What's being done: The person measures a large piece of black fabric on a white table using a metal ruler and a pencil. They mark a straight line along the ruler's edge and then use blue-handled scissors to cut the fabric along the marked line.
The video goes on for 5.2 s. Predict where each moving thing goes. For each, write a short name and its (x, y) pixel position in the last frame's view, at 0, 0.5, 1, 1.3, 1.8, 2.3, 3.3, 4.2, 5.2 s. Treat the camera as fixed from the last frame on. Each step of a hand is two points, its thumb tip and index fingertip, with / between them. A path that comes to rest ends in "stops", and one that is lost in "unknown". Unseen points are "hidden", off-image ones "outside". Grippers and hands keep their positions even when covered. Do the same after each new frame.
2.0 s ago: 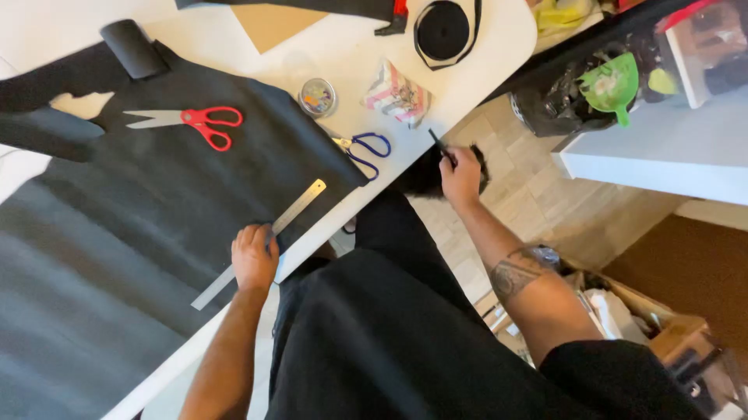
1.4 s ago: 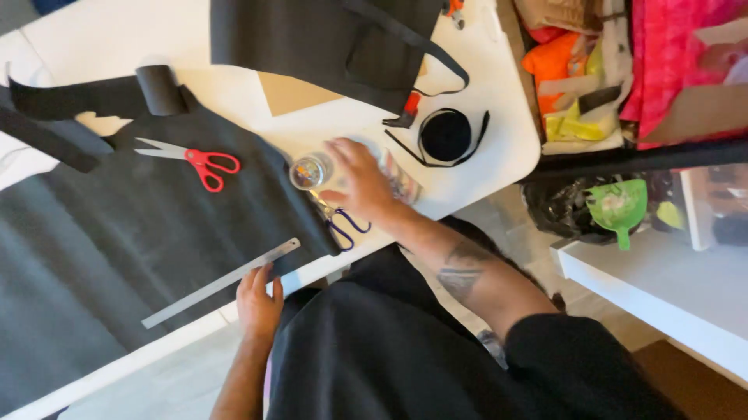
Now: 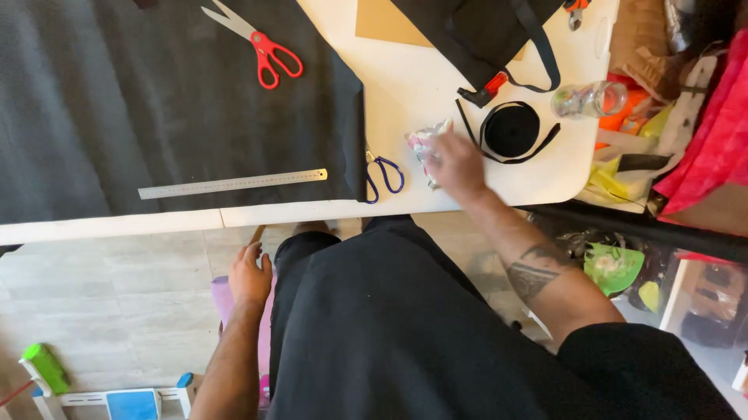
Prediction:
metal ruler: (233, 184) (233, 184) (233, 184) (227, 187) (234, 186) (264, 191) (263, 192) (266, 191) (289, 194)
blue-handled scissors: (373, 160) (364, 173) (337, 167) (337, 167) (337, 167) (337, 167) (390, 177) (413, 110) (413, 110)
large black fabric sheet: (164, 103) (164, 103) (179, 120) (184, 124) (205, 142) (213, 150) (211, 118) (168, 131) (212, 192)
left hand: (265, 255)/(260, 243) (245, 245)/(240, 233) (220, 223)/(219, 202) (229, 228)/(221, 197) (242, 214)/(228, 185) (295, 220)/(282, 190) (308, 228)/(297, 188) (296, 228)/(286, 197) (337, 227)/(330, 191)
right hand: (424, 154)/(428, 142) (371, 191)/(387, 159) (353, 191)/(349, 168) (350, 172)/(351, 168) (398, 174)/(389, 163) (408, 180)/(389, 160) (386, 201)/(406, 171) (351, 163)/(340, 144) (374, 200)/(368, 181)

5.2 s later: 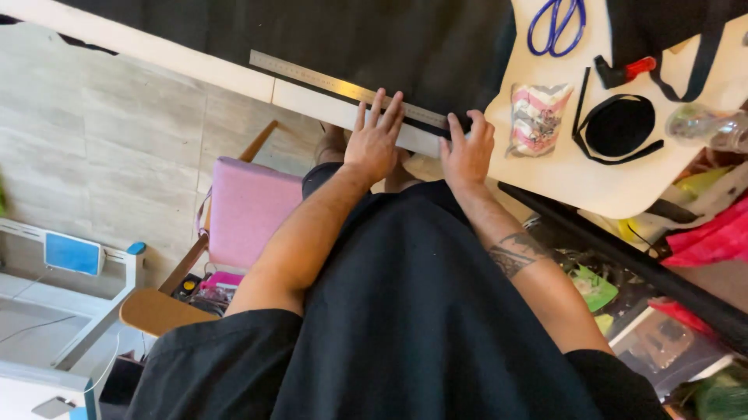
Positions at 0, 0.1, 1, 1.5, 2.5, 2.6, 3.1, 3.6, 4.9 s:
large black fabric sheet: (327, 35) (327, 38) (369, 46) stops
left hand: (393, 151)/(402, 108) (401, 155)/(410, 113) (349, 89)/(350, 86) (350, 88)/(346, 90) (346, 93)/(351, 87) (350, 86)/(346, 90) (350, 87)/(348, 89) (337, 79)/(331, 86) (333, 82)/(333, 90)
right hand: (442, 138)/(451, 115) (442, 139)/(451, 115) (455, 141)/(459, 127) stops

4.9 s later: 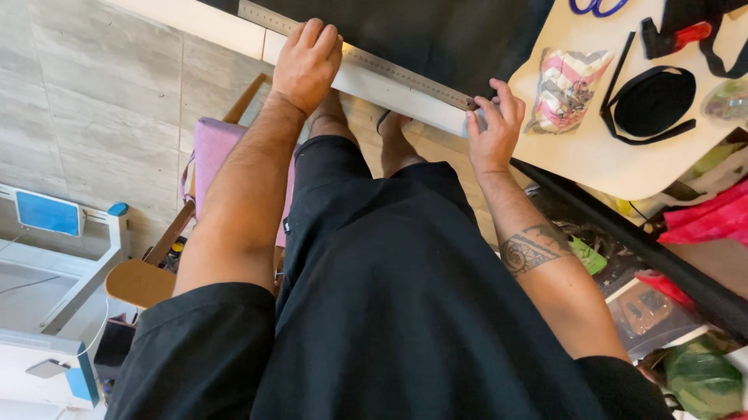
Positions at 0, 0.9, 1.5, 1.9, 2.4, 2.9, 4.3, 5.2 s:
metal ruler: (359, 57) (357, 55) (362, 56) (360, 56) (360, 57) (360, 55) (342, 48) (319, 37)
left hand: (334, 36)/(332, 46) (331, 34)/(328, 48) (336, 29)/(327, 49) (336, 29)/(328, 47) (336, 31)/(329, 45) (331, 34)/(329, 51) (317, 37)/(316, 43) (292, 24)/(291, 32)
right hand: (470, 112)/(475, 100) (474, 111)/(476, 99) (474, 111)/(476, 100) (474, 112)/(475, 100) (476, 112)/(476, 100) (476, 112)/(477, 99) (473, 112)/(480, 94) (434, 98)/(441, 78)

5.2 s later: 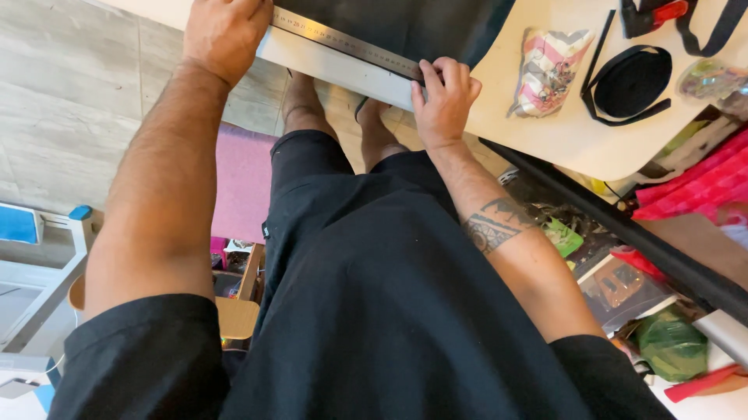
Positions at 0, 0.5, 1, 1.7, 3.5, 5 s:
metal ruler: (289, 22) (288, 25) (287, 23) (271, 15) (262, 14) (263, 10)
left hand: (258, 8)/(257, 17) (244, 14)/(248, 19) unknown

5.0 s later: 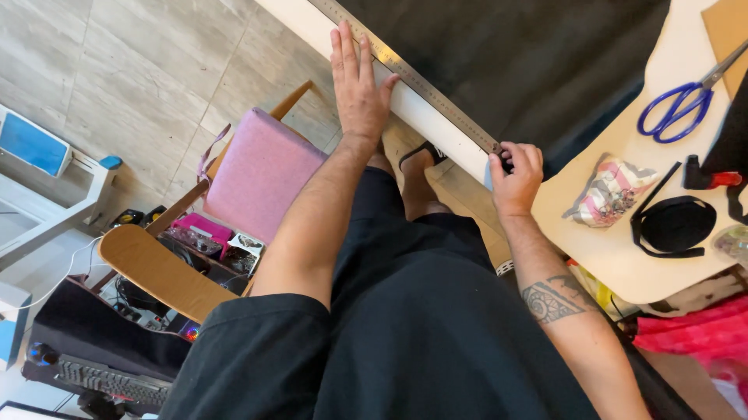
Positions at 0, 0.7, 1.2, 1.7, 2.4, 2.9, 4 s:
metal ruler: (400, 68) (410, 80) (408, 79) (414, 79) (395, 67) stops
black pencil: (658, 188) (658, 188) (658, 188) (658, 188) (669, 184) (680, 196) (518, 187)
right hand: (495, 156)/(501, 147) (499, 158)/(501, 147) (499, 156)/(502, 147) (503, 156)/(504, 147) (664, 203)/(680, 194) (681, 193)/(691, 194) (520, 186)/(514, 183)

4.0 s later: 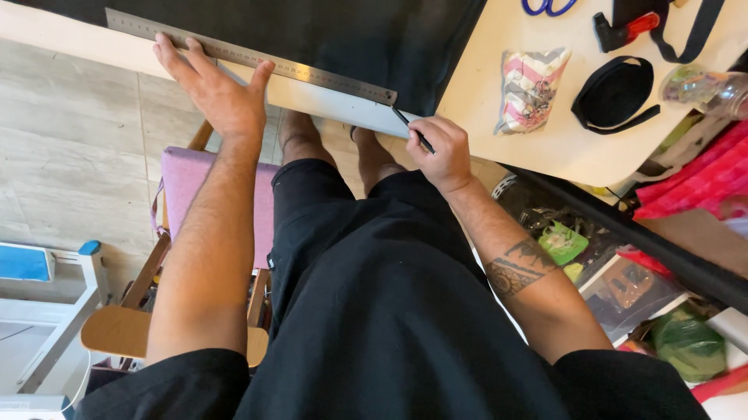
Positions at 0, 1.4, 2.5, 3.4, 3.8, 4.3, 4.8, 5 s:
black pencil: (414, 131) (403, 130) (385, 124) (412, 134) (359, 79) (305, 45) stops
right hand: (416, 129)/(410, 128) (406, 128)/(401, 127) (387, 125)/(382, 122) (415, 133)/(407, 131) (355, 106)/(362, 88) (320, 84)/(319, 66) stops

